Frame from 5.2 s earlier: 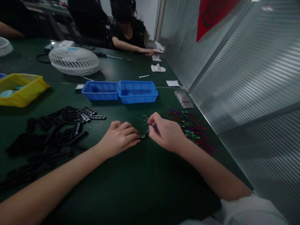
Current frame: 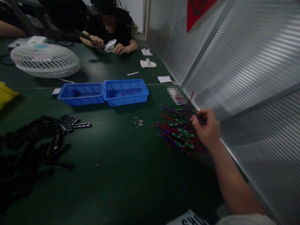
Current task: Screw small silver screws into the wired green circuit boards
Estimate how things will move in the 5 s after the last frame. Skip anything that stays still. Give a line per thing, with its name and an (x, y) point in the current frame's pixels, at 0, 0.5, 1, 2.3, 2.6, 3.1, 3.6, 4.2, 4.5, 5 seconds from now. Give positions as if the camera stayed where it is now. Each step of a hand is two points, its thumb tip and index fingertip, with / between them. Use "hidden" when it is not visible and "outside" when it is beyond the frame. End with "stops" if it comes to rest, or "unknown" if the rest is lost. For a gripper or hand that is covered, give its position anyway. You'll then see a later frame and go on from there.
small purple-handled screwdriver: (200, 117) (189, 129) (170, 141) (158, 147) (154, 150) (158, 149) (150, 144) (152, 145) (152, 144) (150, 144)
green circuit board with red and blue wires: hidden (177, 126) (157, 135) (145, 146) (142, 148) (140, 149) (128, 144) (128, 142) (130, 140) (129, 143)
black plastic holder strip: hidden hidden (94, 147) (127, 147) (128, 146) (128, 147) (125, 147) (125, 146) (127, 145) (128, 146)
right hand: (193, 117)/(197, 116) (180, 127)/(182, 123) (162, 142)/(160, 137) (153, 149)/(150, 145) (149, 152)/(146, 148) (149, 152)/(144, 148) (139, 148)/(133, 142) (142, 147)/(132, 142) (145, 144)/(134, 140) (141, 145)/(132, 142)

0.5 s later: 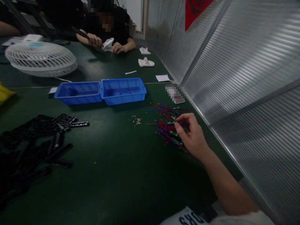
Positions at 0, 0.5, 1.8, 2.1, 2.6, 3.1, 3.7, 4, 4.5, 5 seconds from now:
small purple-handled screwdriver: (185, 126) (166, 138) (155, 144) (151, 147) (155, 147) (147, 141) stops
green circuit board with red and blue wires: (173, 124) (153, 133) (143, 144) (139, 146) (137, 147) (125, 142) (126, 140) (127, 138) (127, 141) (127, 141)
black plastic holder strip: hidden (91, 145) (125, 145) (125, 144) (125, 145) (122, 145) (123, 144) (124, 143) stops
right hand: (176, 124)/(178, 120) (158, 139)/(157, 134) (150, 147)/(147, 143) (147, 149)/(144, 146) (146, 150)/(141, 146) (136, 145)/(130, 140) (140, 145)/(130, 140) (142, 142)/(131, 138) (138, 142)/(129, 140) (138, 142)/(131, 140)

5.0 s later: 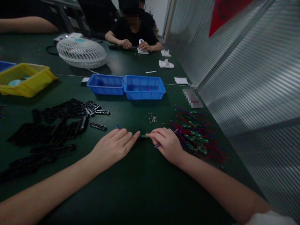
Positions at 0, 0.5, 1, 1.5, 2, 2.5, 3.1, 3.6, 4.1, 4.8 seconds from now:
small purple-handled screwdriver: (164, 140) (162, 144) (163, 142) (162, 145) (162, 145) (162, 142) (161, 146) stops
green circuit board with red and blue wires: (143, 136) (143, 137) (143, 139) (145, 143) (146, 144) (145, 140) stops
black plastic holder strip: (142, 138) (141, 139) (141, 140) (143, 144) (143, 145) (144, 141) stops
left hand: (127, 139)/(140, 132) (137, 144)/(138, 139) (141, 143)/(140, 140) (143, 147)/(141, 144) (143, 149)/(143, 142) (143, 144)/(142, 141) (142, 144)/(141, 144) (156, 119)/(158, 115) (149, 118)/(150, 115) (147, 117)/(149, 115)
right hand: (154, 139)/(147, 136) (149, 142)/(148, 139) (150, 142)/(149, 138) (149, 146)/(149, 141) (150, 146)/(150, 142) (149, 142)/(148, 138) stops

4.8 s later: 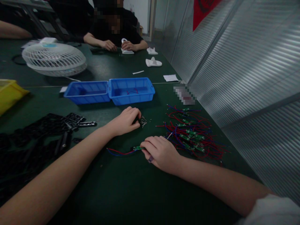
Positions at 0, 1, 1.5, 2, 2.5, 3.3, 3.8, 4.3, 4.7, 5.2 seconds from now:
small purple-handled screwdriver: (157, 151) (158, 151) (158, 150) (158, 151) (159, 151) (160, 149) (160, 150) (161, 156) (162, 123) (155, 125)
green circuit board with red and blue wires: (138, 148) (137, 148) (138, 148) (138, 148) (139, 148) (145, 147) (142, 148) (140, 148) (141, 145) (141, 145)
small silver screw: hidden (141, 120) (143, 117) (132, 138) (139, 145) hidden hidden hidden hidden hidden
left hand: (138, 122)/(139, 120) (140, 123)/(139, 122) (144, 117)/(143, 117) (133, 139)/(130, 138) (137, 147)/(136, 145) (140, 153)/(144, 151) (137, 149)/(139, 149) (139, 152)/(136, 150) (139, 148)/(138, 147) (139, 148)/(138, 147)
right hand: (144, 151)/(142, 146) (145, 151)/(142, 147) (145, 151)/(142, 147) (144, 151)/(142, 147) (145, 151)/(143, 148) (147, 152)/(145, 147) (146, 151)/(145, 149) (146, 153)/(146, 148) (161, 114)/(162, 130) (154, 115)/(156, 129)

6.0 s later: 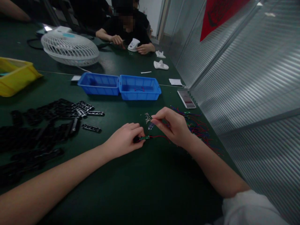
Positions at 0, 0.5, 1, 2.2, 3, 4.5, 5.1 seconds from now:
small purple-handled screwdriver: (152, 125) (155, 123) (156, 128) (158, 123) (156, 123) (156, 124) (157, 122)
left hand: (143, 141)/(141, 139) (144, 141)/(142, 139) (144, 140)/(144, 137) (144, 137)/(145, 133) stops
right hand: (155, 123)/(154, 122) (161, 121)/(161, 120) (156, 122)/(159, 125) (159, 116)/(163, 116) (158, 121)/(155, 118) (158, 121)/(157, 117) (159, 118)/(161, 117)

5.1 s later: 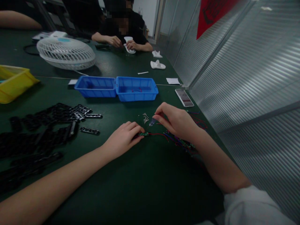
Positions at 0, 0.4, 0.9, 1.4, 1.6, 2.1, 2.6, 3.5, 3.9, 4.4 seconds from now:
right hand: (155, 118)/(157, 117) (154, 115)/(160, 122) (152, 121)/(152, 116) (156, 116)/(155, 113) (154, 117)/(157, 114) (155, 114)/(160, 118) (155, 116)/(154, 113) (157, 113)/(163, 119) (157, 119)/(153, 115) (157, 115)/(152, 112)

